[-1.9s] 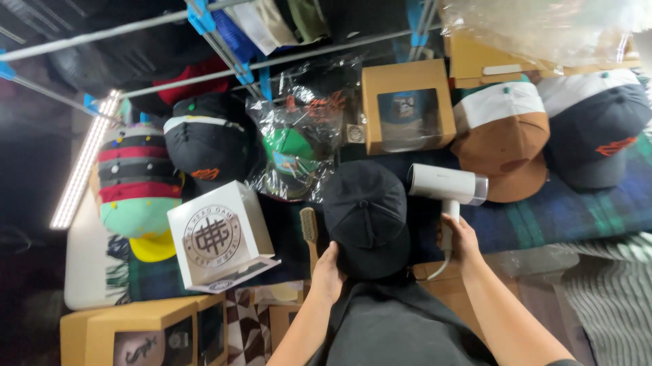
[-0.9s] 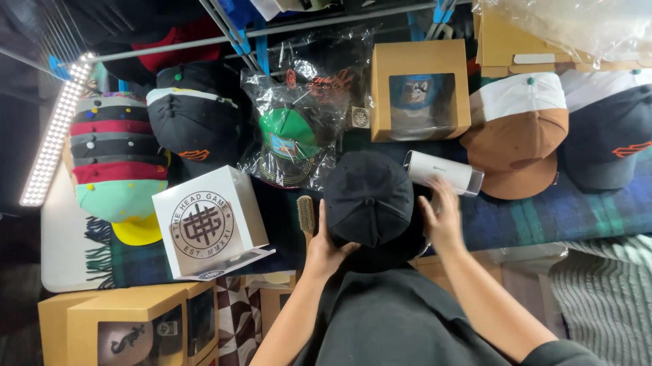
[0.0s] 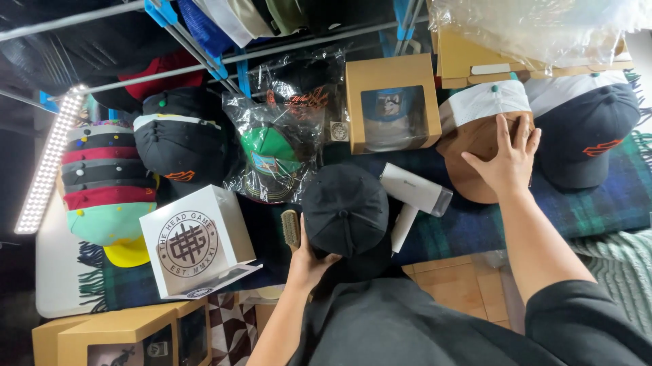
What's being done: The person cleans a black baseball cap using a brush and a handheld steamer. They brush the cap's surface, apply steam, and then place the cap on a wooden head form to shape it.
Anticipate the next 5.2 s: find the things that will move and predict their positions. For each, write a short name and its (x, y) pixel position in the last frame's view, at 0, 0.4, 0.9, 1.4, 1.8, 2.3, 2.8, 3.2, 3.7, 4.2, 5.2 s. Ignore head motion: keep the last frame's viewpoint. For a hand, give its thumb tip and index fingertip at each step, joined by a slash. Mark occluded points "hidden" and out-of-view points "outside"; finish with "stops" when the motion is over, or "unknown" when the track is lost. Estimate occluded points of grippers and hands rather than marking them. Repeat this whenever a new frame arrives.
left hand: (339, 254)/(298, 213) (340, 255)/(301, 215) (348, 250)/(296, 208) (350, 254)/(304, 212) (345, 254)/(302, 211) (338, 260)/(302, 221) (333, 259)/(326, 250) (330, 260)/(326, 254) (287, 209)/(295, 189) (296, 193)/(310, 176) (307, 181)/(325, 167)
right hand: (465, 155)/(502, 114) (494, 136)/(545, 112) (448, 155)/(447, 135) (370, 181)/(358, 165) (327, 189)/(318, 172) (327, 162)/(328, 161) (321, 155)/(328, 163) (325, 147)/(331, 156) (372, 190)/(362, 169) (385, 172)/(373, 166) (361, 179)/(353, 164)

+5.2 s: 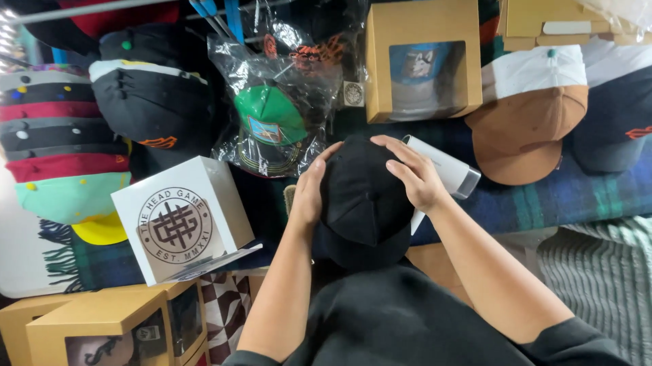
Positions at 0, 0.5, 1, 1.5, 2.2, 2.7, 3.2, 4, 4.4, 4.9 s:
black baseball cap with orange lettering: (365, 201) (369, 200) (369, 202) (368, 203) (365, 199) (364, 201) (362, 200) (358, 197) (350, 198) (348, 201)
wooden brush: (289, 198) (289, 198) (289, 198) (289, 198) (293, 214) (308, 215) (314, 229) (311, 157) (341, 137) (423, 155)
left hand: (322, 162)/(343, 144) (311, 182)/(324, 161) (321, 220)/(337, 218) (329, 235)/(342, 233) (300, 240)/(280, 221) (304, 236)/(307, 222) (317, 262)/(305, 236) (298, 182)/(298, 160) (336, 165)/(335, 157) (412, 160)/(412, 155)
right hand: (388, 161)/(377, 141) (426, 172)/(408, 159) (409, 221)/(401, 219) (404, 230)/(388, 229) (452, 192)/(447, 185) (382, 193)/(384, 166) (384, 192)/(384, 165) (402, 213)/(404, 192) (392, 239)/(390, 228) (391, 240)/(389, 230)

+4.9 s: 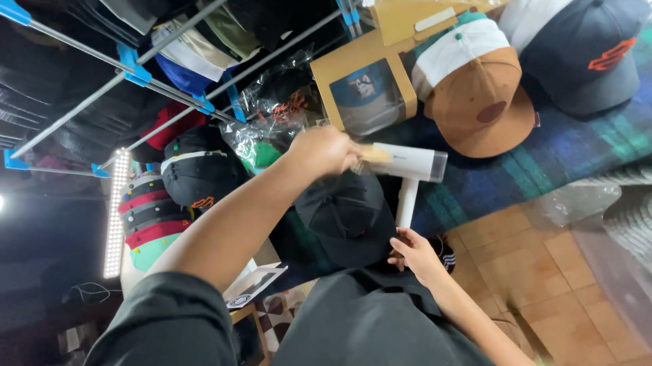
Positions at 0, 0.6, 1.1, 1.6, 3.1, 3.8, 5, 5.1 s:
black baseball cap with orange lettering: (346, 215) (354, 224) (346, 211) (346, 212) (319, 222) (335, 215) (336, 221) (333, 221)
wooden brush: (367, 155) (396, 188) (330, 155) (328, 187) (293, 254) (336, 260) (359, 281) (395, 251)
left hand: (352, 160)/(355, 157) (394, 178)/(389, 169) (312, 160)/(320, 156) (315, 214)/(320, 196) (304, 283)/(297, 260) (357, 277)/(343, 266) (382, 305)/(379, 289) (405, 278)/(404, 264)
right hand: (392, 240)/(391, 232) (392, 241)/(390, 233) (394, 240)/(391, 236) (393, 240)/(394, 243) (409, 230)/(418, 220) (301, 191)/(292, 187) (304, 195)/(292, 190) (305, 194)/(293, 189)

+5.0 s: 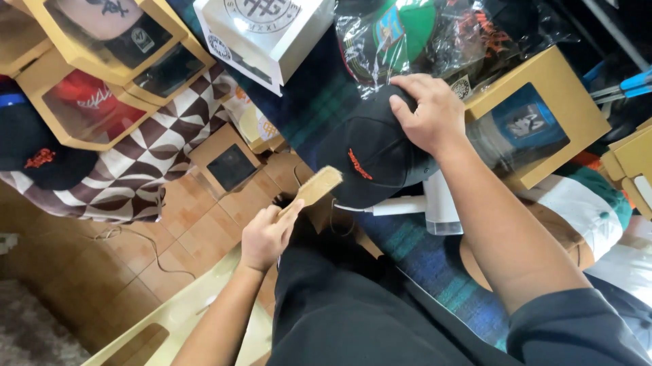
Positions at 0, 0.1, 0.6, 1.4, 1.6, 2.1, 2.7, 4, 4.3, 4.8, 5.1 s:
black baseball cap with orange lettering: (375, 150) (374, 147) (376, 148) (377, 149) (380, 146) (388, 151) (398, 151) (377, 146) stops
wooden brush: (312, 192) (357, 221) (319, 198) (316, 197) (308, 136) (314, 171) (330, 143) (323, 210) (305, 174) (390, 196) (381, 207)
left hand: (296, 221)/(310, 214) (333, 237)/(346, 231) (315, 224)/(322, 212) (331, 229)/(324, 206) (332, 154)/(328, 136) (340, 193)/(333, 168) (357, 180)/(355, 166) (312, 212)/(326, 206) (314, 204)/(308, 203) (374, 215)/(389, 206) (362, 223)/(371, 224)
right hand: (391, 100)/(391, 81) (391, 101)/(391, 81) (391, 100)/(392, 80) (398, 98)/(396, 80) (400, 97)/(397, 79) (405, 102)/(404, 84) (404, 94)/(398, 82) (396, 98)/(397, 80) (395, 97)/(396, 81) (424, 86)/(409, 81) (412, 90)/(403, 82)

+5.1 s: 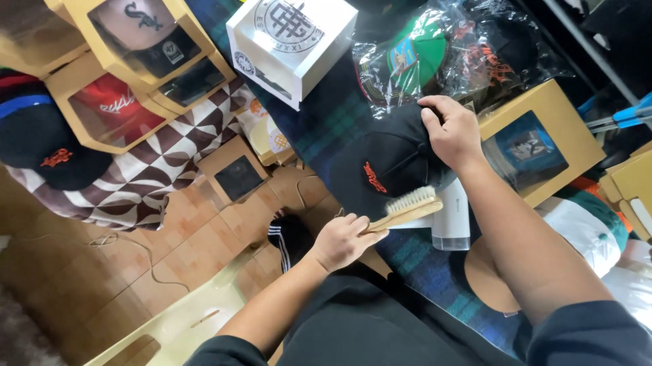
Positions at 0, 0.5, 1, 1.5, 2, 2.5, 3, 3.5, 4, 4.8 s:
black baseball cap with orange lettering: (389, 161) (391, 162) (395, 164) (392, 180) (397, 166) (400, 171) (340, 235) (356, 200) (359, 193) (379, 185)
wooden brush: (404, 210) (337, 193) (328, 135) (346, 126) (355, 111) stops
left hand: (375, 232)/(383, 233) (316, 220)/(325, 205) (319, 159)/(315, 143) (315, 133)/(322, 134) (373, 123)/(386, 115) (367, 135)/(396, 104) (307, 195)/(301, 186) (342, 155)/(342, 155) (356, 138)/(362, 137) (394, 165)/(372, 125)
right hand: (426, 109)/(418, 102) (416, 112)/(416, 102) (438, 108)/(433, 99) (432, 222)/(437, 212) (426, 204)/(435, 200) (434, 211)/(446, 199) (383, 272)/(372, 271) (409, 226)/(407, 221) (408, 213)/(409, 208) (430, 213)/(442, 202)

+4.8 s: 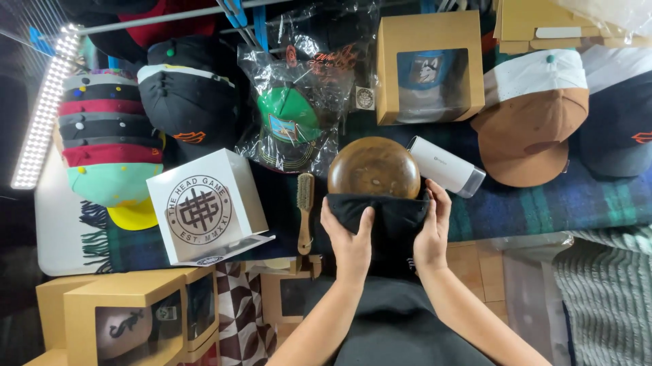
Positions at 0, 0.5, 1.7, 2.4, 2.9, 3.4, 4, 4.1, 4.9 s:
black baseball cap with orange lettering: (381, 230) (373, 218) (372, 202) (378, 264) (418, 226) (403, 222) (373, 217) (372, 220) (372, 212)
left hand: (373, 211)/(325, 199) (340, 183)/(324, 170) (317, 160)/(344, 145) (313, 215)/(342, 214) (346, 200)/(367, 171) (313, 185)/(358, 173) (325, 193)/(330, 193) (328, 193)/(324, 194) (370, 183)/(321, 183)
right hand: (432, 202)/(429, 186) (408, 177)/(417, 157) (420, 154)/(390, 136) (444, 214)/(415, 215) (479, 201)/(453, 196) (478, 202)/(453, 197) (420, 193)/(412, 197) (420, 194)/(414, 196) (386, 184)/(422, 165)

